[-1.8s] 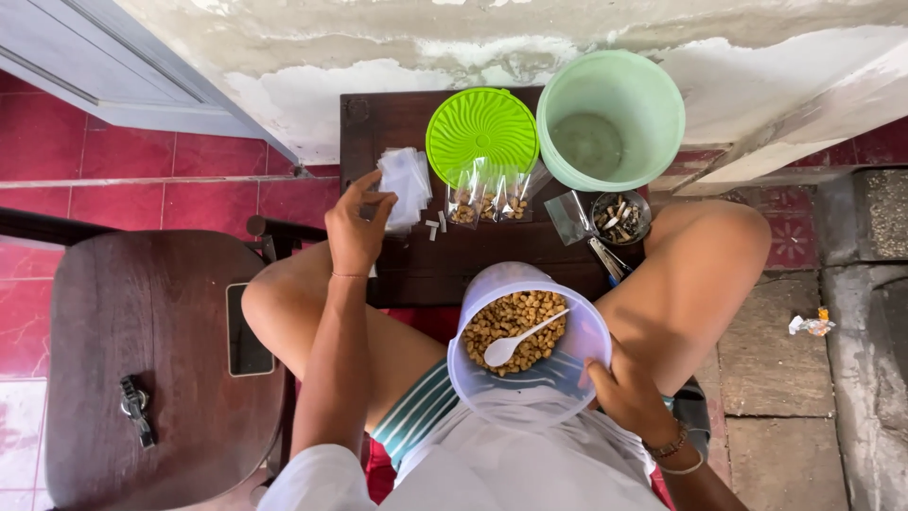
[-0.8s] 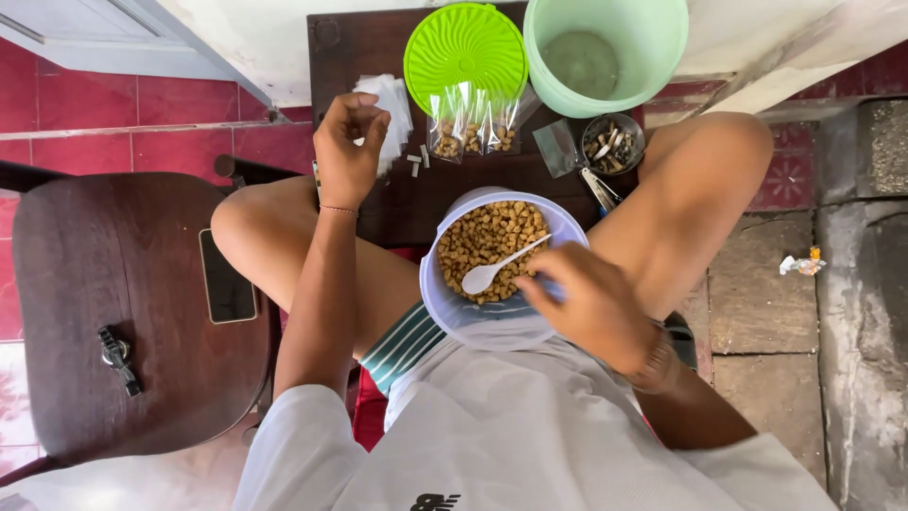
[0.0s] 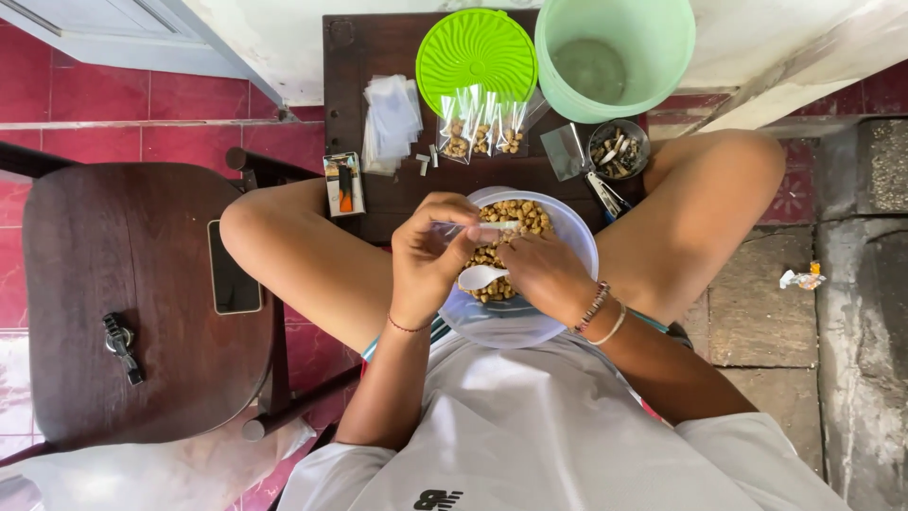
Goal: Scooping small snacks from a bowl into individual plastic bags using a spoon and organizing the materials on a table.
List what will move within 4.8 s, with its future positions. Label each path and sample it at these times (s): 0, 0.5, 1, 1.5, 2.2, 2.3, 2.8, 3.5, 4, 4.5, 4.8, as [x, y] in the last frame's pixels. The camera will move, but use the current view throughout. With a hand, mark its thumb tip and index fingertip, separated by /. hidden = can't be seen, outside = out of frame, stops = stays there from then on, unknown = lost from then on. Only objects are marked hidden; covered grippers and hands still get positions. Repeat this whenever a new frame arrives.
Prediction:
translucent purple snack tub: [514, 265] [514, 265] [511, 265] [511, 265] [505, 260] [499, 255] [499, 259] [499, 259] [466, 268] [443, 280] [446, 278]
pale green plastic tub: [613, 51] [613, 51] [613, 51] [613, 51] [613, 51] [613, 51] [613, 51] [671, 6] [569, 137] [579, 169] [555, 155]
white plastic spoon: [494, 274] [508, 276] [593, 228] [591, 226] [574, 215] [566, 208] [700, 67] [781, 5] [657, 114] [661, 150] [635, 133]
small clear plastic bag: [475, 229] [417, 235] [427, 227] [437, 234] [432, 236] [428, 230] [446, 233] [438, 246] [386, 246] [364, 261] [370, 280]
left hand: [483, 230]/[478, 219] [425, 230]/[423, 240] [435, 223]/[437, 232] [445, 229]/[443, 235] [441, 233]/[436, 235] [436, 227]/[429, 230] [454, 232]/[446, 232] [448, 245]/[440, 244] [405, 239]/[398, 242] [376, 256]/[369, 258] [392, 265]/[384, 269]
right hand: [515, 265]/[508, 261] [535, 278]/[529, 277] [575, 252]/[600, 233] [580, 248]/[588, 235] [572, 232]/[570, 223] [563, 223]/[561, 213] [661, 89]/[672, 94] [745, 45]/[743, 64] [637, 137]/[643, 138] [644, 173]/[653, 184] [622, 157]/[629, 164]

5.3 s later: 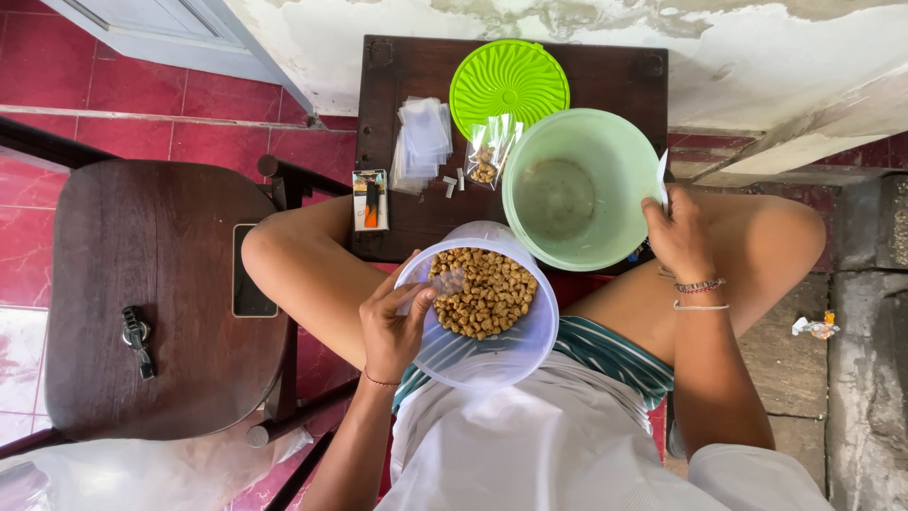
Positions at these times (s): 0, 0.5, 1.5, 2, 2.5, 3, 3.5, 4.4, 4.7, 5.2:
translucent purple snack tub: [475, 305] [404, 320] [338, 92] [398, 36] [387, 49] [382, 70] [383, 75] [471, 67] [479, 72] [489, 66]
pale green plastic tub: [580, 189] [574, 225] [483, 249] stops
white plastic spoon: [663, 177] [654, 195] [598, 136] [545, 116] [503, 102] [485, 119] [531, 79] [616, 74] [634, 68] [563, 125]
small clear plastic bag: [433, 290] [325, 301] hidden hidden hidden hidden hidden [405, 36] [419, 35] [440, 21]
bunch of filled snack bags: [488, 153] [488, 153] [488, 153] [488, 153] [486, 150] [477, 160] [518, 134] [603, 118] [606, 117] [627, 110]
left hand: [435, 288]/[436, 291] [351, 300]/[343, 305] [266, 44]/[260, 40] outside [326, 12]/[319, 14] [326, 27]/[315, 28] [327, 33]/[316, 35] [431, 16]/[426, 25] [440, 24]/[434, 24] [445, 30]/[436, 17]
right hand: [648, 201]/[654, 206] [644, 214]/[650, 225] [581, 170]/[601, 159] [505, 145]/[557, 101] [477, 155]/[512, 89] [482, 140]/[496, 131] [528, 106]/[536, 107] [605, 102]/[625, 77] [613, 96]/[634, 74] [551, 147]/[572, 118]

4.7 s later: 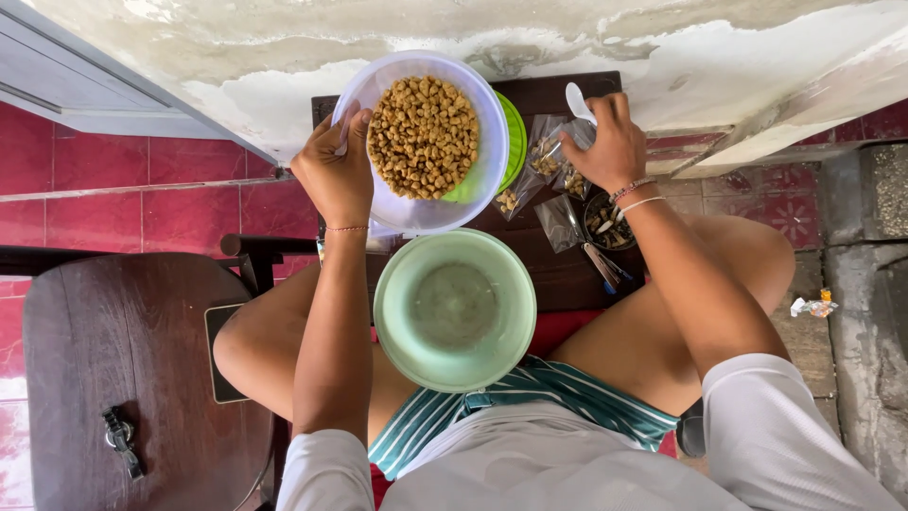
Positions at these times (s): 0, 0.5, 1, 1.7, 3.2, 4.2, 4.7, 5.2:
translucent purple snack tub: [420, 143] [430, 136] [449, 127] [454, 128] [458, 127] stops
pale green plastic tub: [454, 309] [454, 309] [454, 309] [454, 309] [464, 294] [479, 293] stops
white plastic spoon: [582, 106] [519, 172] [523, 179] [529, 187] [543, 242] [553, 239] [606, 218] [560, 215]
small clear plastic bag: [349, 125] [369, 107] [396, 106] [407, 107] [408, 111] [417, 128] [355, 232] [441, 268]
bunch of filled snack bags: [562, 156] [584, 147] stops
single filled snack bag: [514, 196] [508, 204] [509, 204] [542, 170] [549, 172] stops
left hand: [368, 111]/[363, 111] [375, 115]/[363, 104] [399, 121]/[394, 107] [406, 121]/[402, 108] [408, 123]/[407, 111] [410, 136]/[413, 124] [370, 223]/[371, 214] [456, 271]/[440, 255]
right hand: [565, 136]/[583, 113] [510, 195]/[527, 163] [507, 195]/[516, 169] [529, 195]/[545, 181] [528, 261]/[526, 250] [537, 260]/[540, 255] [599, 235]/[591, 220] [557, 241]/[552, 217]

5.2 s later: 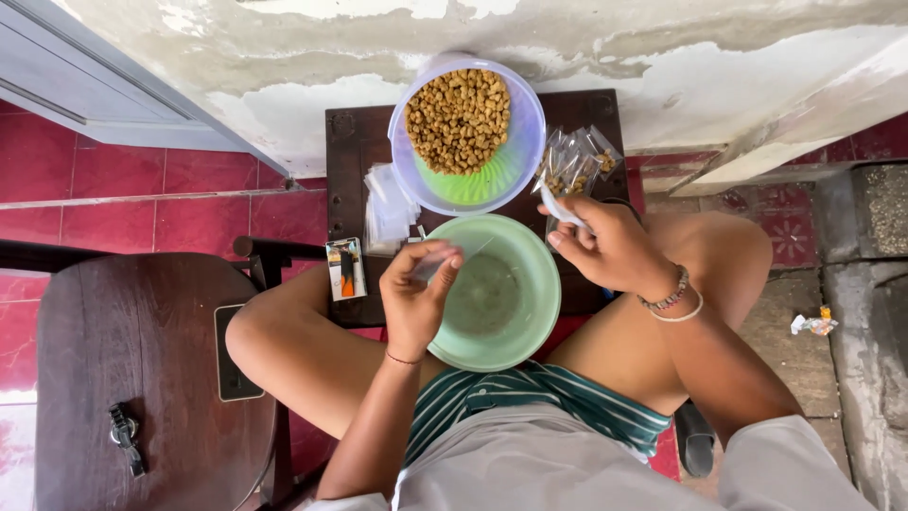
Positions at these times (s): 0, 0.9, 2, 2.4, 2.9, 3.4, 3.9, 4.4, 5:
white plastic spoon: [559, 209] [458, 149] [461, 132] [450, 111] [458, 121] [465, 141] [455, 136] stops
small clear plastic bag: [447, 257] [341, 170] [364, 172] [372, 177] [371, 187] stops
left hand: [461, 260]/[446, 244] [348, 174]/[337, 174] [364, 176]/[368, 182] [369, 181]/[366, 184] [378, 186]/[363, 177] [374, 182]/[362, 174] [371, 185]/[361, 179] [372, 189]/[370, 188] [376, 188]/[372, 186]
right hand: [556, 233]/[551, 210] [477, 149]/[473, 149] [482, 140]/[478, 137] [472, 124]/[467, 120] [479, 131]/[473, 126] [482, 150]/[479, 144] [475, 148]/[467, 138] stops

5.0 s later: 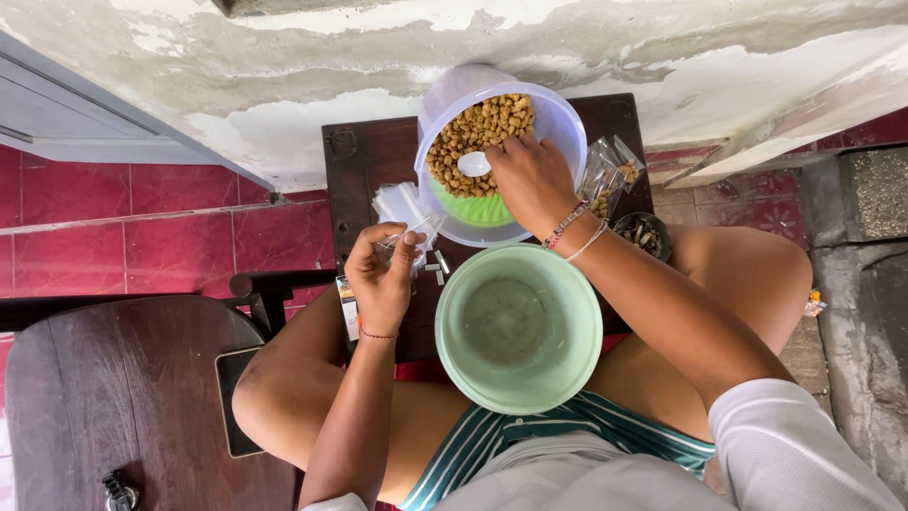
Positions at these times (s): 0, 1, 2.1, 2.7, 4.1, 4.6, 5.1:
white plastic spoon: [481, 163] [474, 167] [489, 205] [484, 210] [496, 186] [480, 173] [472, 173]
small clear plastic bag: [411, 231] [414, 233] [434, 238] [435, 245] [420, 246] stops
left hand: [411, 234]/[407, 232] [417, 235]/[412, 231] [428, 240]/[421, 231] [433, 242]/[422, 227] [443, 252]/[424, 228] stops
right hand: [505, 167]/[492, 158] [493, 171]/[489, 169] [523, 201]/[520, 209] [517, 206]/[510, 211] [524, 197]/[523, 201] [506, 176]/[498, 176] [497, 171]/[486, 168]

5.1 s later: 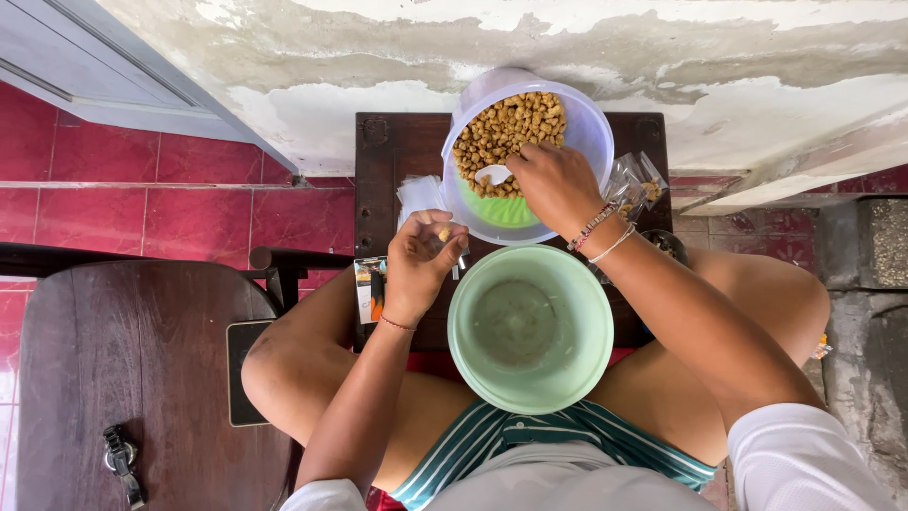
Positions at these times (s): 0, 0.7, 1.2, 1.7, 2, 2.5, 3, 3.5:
white plastic spoon: [501, 173] [508, 172] [490, 202] [518, 147] [533, 178] [521, 174] stops
small clear plastic bag: [444, 236] [448, 234] [462, 244] [456, 235] stops
left hand: [466, 240]/[450, 218] [473, 244]/[456, 219] [486, 257]/[473, 229] [480, 248]/[468, 225] [479, 247]/[466, 223] [472, 243]/[459, 221] [473, 242]/[459, 221] [467, 241]/[456, 230]
right hand: [525, 173]/[515, 170] [534, 179]/[528, 172] [526, 208]/[517, 199] [552, 161]/[551, 168] [557, 179]/[557, 189] [542, 174]/[542, 179] [546, 176]/[543, 181] [560, 175]/[544, 181]

